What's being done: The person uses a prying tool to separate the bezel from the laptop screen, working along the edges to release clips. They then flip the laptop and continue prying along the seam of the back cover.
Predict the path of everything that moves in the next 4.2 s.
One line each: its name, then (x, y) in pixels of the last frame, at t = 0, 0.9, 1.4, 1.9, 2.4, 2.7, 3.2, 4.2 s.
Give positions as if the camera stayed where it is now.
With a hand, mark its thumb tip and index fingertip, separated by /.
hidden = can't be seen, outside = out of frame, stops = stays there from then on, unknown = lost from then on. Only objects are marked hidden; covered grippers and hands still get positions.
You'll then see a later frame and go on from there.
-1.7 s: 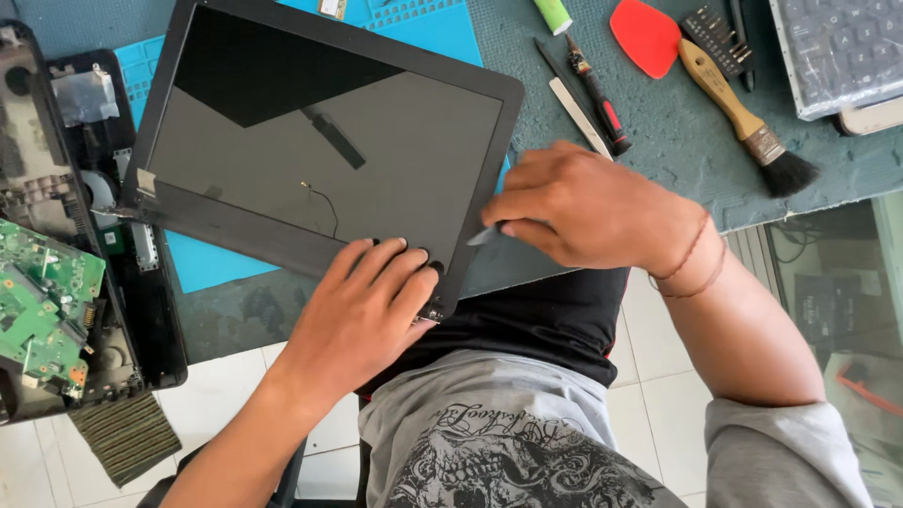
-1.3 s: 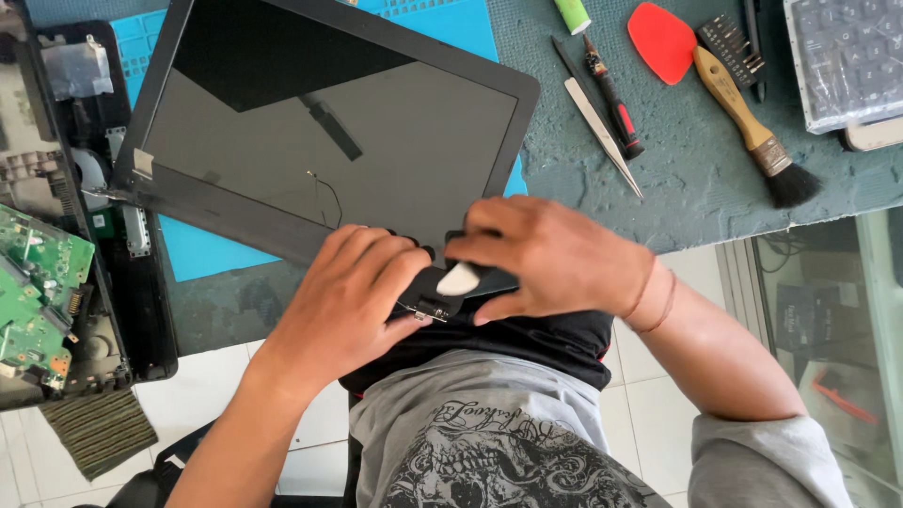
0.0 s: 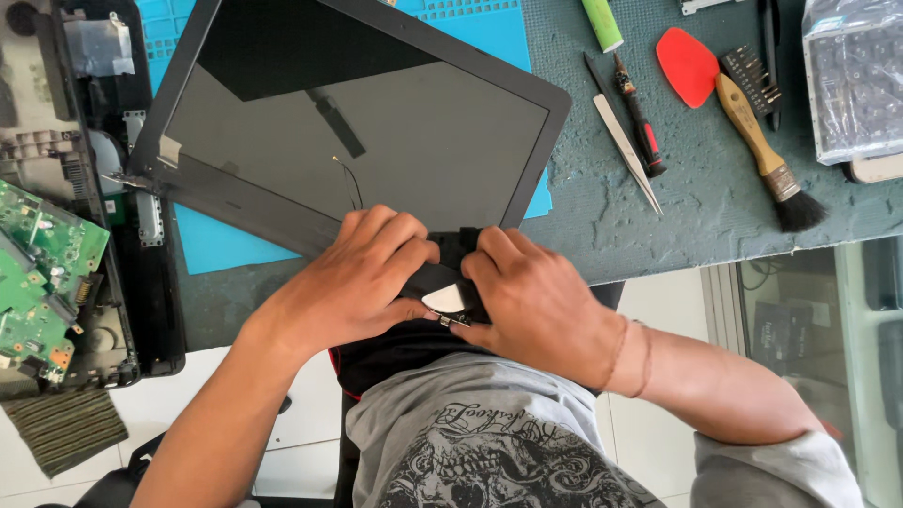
black-handled prying tool with metal blade: (460, 296) (454, 292) (466, 306) (456, 347) (434, 359) (422, 366) (448, 347) (487, 234)
left hand: (435, 317)/(427, 263) (442, 316)/(427, 265) (425, 308)/(434, 265) (429, 298)/(434, 255) (432, 283)/(441, 251) (415, 264)/(444, 255) (423, 300)/(435, 261) (503, 274)/(471, 281)
right hand: (458, 334)/(484, 283) (468, 319)/(484, 274) (482, 312)/(498, 294) (487, 318)/(460, 290) (431, 306)/(460, 322) (441, 305)/(453, 321) (466, 310)/(446, 292) (484, 209)/(486, 209)

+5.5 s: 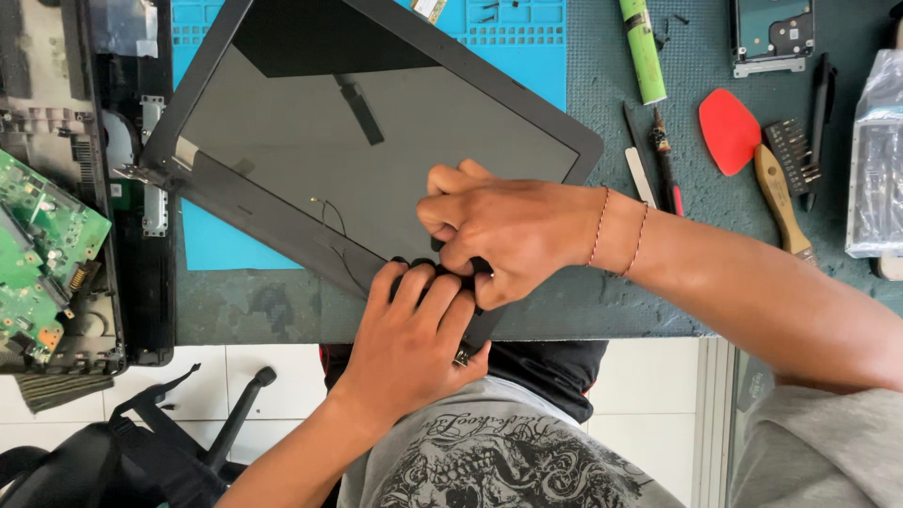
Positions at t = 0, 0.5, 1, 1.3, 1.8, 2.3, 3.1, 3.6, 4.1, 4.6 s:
black-handled prying tool with metal blade: (481, 267) (492, 248) (502, 265) (504, 259) (526, 214) (636, 165) (609, 189) stops
left hand: (484, 332)/(462, 300) (487, 340)/(462, 298) (490, 342)/(459, 303) (487, 346)/(460, 302) (490, 347)/(462, 304) (515, 329)/(459, 310) (508, 300)/(479, 299) stops
right hand: (475, 275)/(496, 269) (487, 261)/(506, 245) (509, 253)/(513, 247) (509, 256)/(513, 244) (532, 213)/(528, 213) (609, 152)/(612, 131) (525, 271)/(516, 264) (526, 279)/(514, 262) stops

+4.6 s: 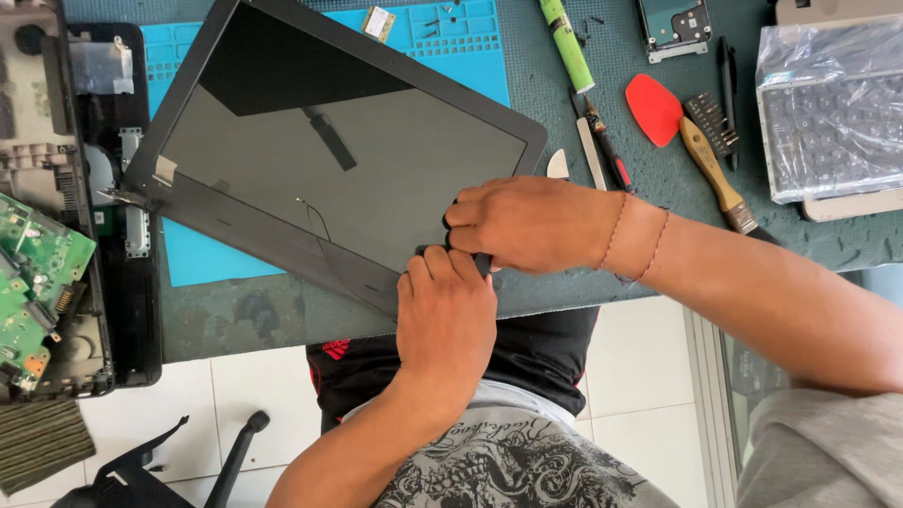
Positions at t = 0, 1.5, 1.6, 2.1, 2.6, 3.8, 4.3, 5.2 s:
black ASUS laptop screen assembly: (333, 159) (336, 161) (336, 162) (339, 155) (348, 151) (366, 152) (362, 152) (359, 143)
black-handled prying tool with metal blade: (557, 168) (557, 168) (557, 168) (557, 168) (589, 204) (556, 234) (555, 232) (549, 223)
left hand: (482, 279)/(456, 278) (476, 297)/(450, 271) (476, 298)/(451, 271) (485, 280)/(462, 267) (494, 254)/(483, 245) (490, 268)/(478, 238) stops
right hand: (498, 262)/(482, 247) (508, 239)/(501, 215) (508, 239)/(501, 216) (554, 210)/(585, 189) (567, 209)/(579, 197) (546, 246)/(530, 227) (546, 241)/(531, 226) (542, 237)/(538, 220)

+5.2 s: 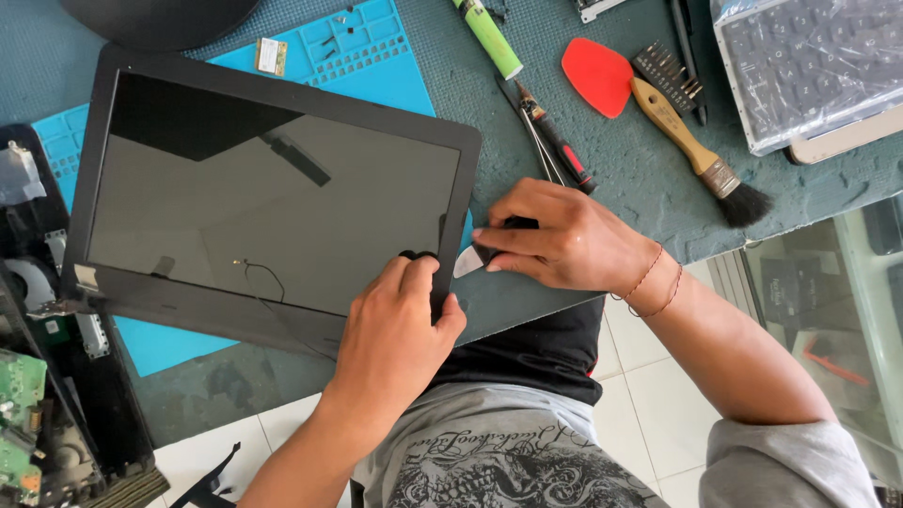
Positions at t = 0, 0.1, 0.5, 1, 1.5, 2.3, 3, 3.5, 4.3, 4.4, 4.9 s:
black ASUS laptop screen assembly: (272, 203) (271, 202) (274, 204) (273, 209) (275, 211) (273, 213) (264, 210) (263, 213) (256, 209) (254, 208) (247, 220)
black-handled prying tool with metal blade: (485, 251) (485, 250) (488, 249) (486, 249) (481, 241) (482, 257) (477, 284) (473, 296) (473, 280) (470, 280) (473, 291)
left hand: (447, 297)/(433, 269) (446, 300)/(431, 269) (448, 299)/(431, 269) (448, 297)/(431, 269) (450, 299)/(432, 270) (448, 313)/(422, 309) (424, 368)/(401, 380) (434, 370)/(408, 380) (438, 374)/(414, 374) (437, 370)/(412, 373) (427, 383)/(393, 406)
right hand: (485, 263)/(478, 243) (484, 260)/(481, 241) (483, 262)/(479, 240) (483, 262)/(481, 242) (479, 254)/(480, 229) (478, 271)/(479, 248) (477, 303)/(469, 274) (468, 310)/(464, 286) (473, 293)/(470, 274) (469, 293)/(469, 273) (478, 312)/(465, 277)

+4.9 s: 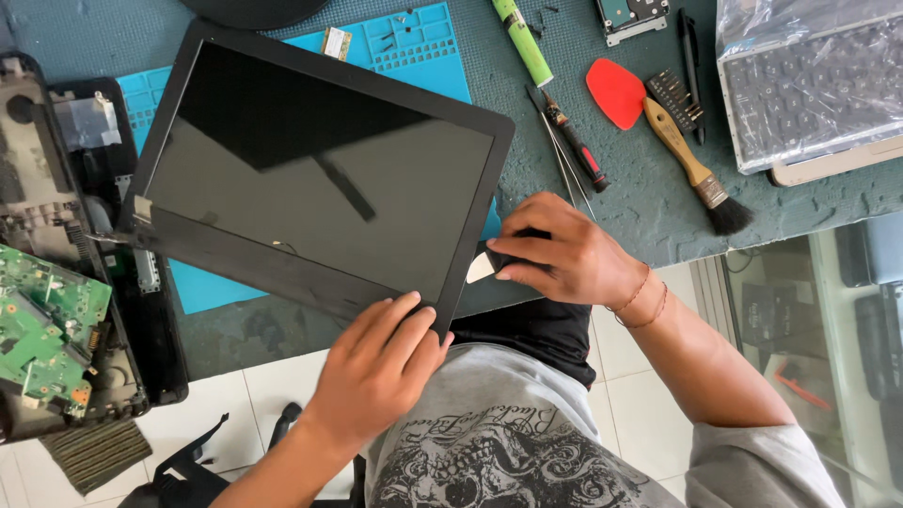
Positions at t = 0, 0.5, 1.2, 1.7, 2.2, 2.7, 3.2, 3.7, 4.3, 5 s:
black ASUS laptop screen assembly: (316, 178) (312, 191) (370, 201) (250, 240) (320, 237) (295, 240) (297, 233) (280, 230) (216, 218) (215, 170)
black-handled prying tool with metal blade: (497, 260) (523, 208) (607, 197) (559, 298) (582, 247) (605, 232) (608, 211) (591, 172) (546, 169) (550, 218)
left hand: (451, 334)/(420, 350) (455, 345)/(420, 353) (134, 197)/(106, 157) outside (75, 346)/(91, 265) (59, 356)/(77, 281) (64, 355)/(69, 285) (3, 418)/outside outside unknown
right hand: (500, 277)/(491, 247) (478, 212)/(496, 217) (549, 212)/(546, 194) (537, 256)/(480, 256) (510, 231)/(534, 196) (524, 243)/(546, 119) (526, 238)/(520, 152) (524, 196)/(512, 140) (497, 217)/(473, 149) (501, 182)/(489, 171)

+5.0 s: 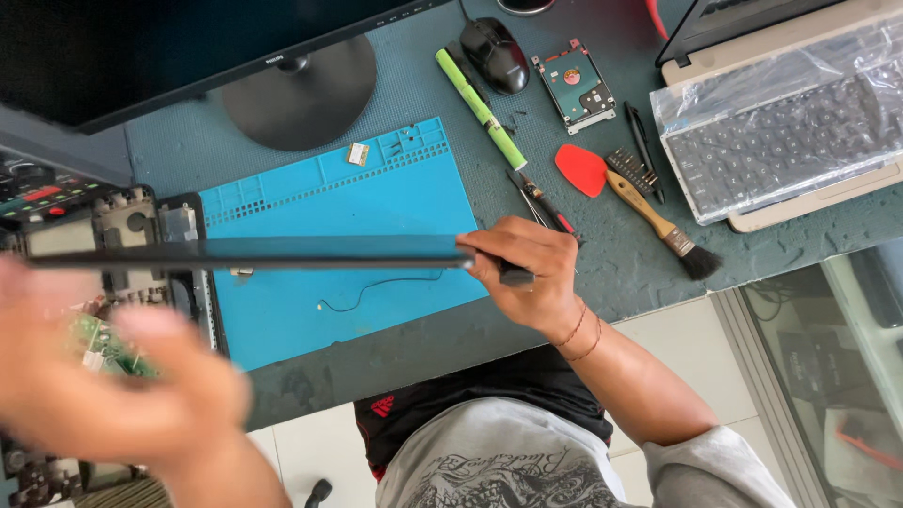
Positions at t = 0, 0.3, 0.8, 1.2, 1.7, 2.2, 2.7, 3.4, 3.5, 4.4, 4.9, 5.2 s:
black ASUS laptop screen assembly: (268, 255) (276, 266) (313, 273) (311, 266) (307, 263) (301, 266) (295, 263) (285, 276) (288, 274) (288, 277) (285, 276) (293, 270)
black-handled prying tool with metal blade: (514, 274) (510, 294) (520, 278) (487, 293) (482, 299) (481, 292) (476, 302) (478, 319) (480, 317) (498, 297) (489, 306) (483, 285)
right hand: (473, 249)/(463, 242) (478, 278)/(460, 259) (498, 289)/(483, 285) (490, 280)/(480, 277) (493, 290)/(482, 281) (505, 281)/(482, 279) (496, 298)/(483, 286) (486, 305)/(484, 295) (489, 306)/(481, 294) (490, 301)/(488, 304) (506, 296)/(495, 295) (497, 277)/(490, 276)

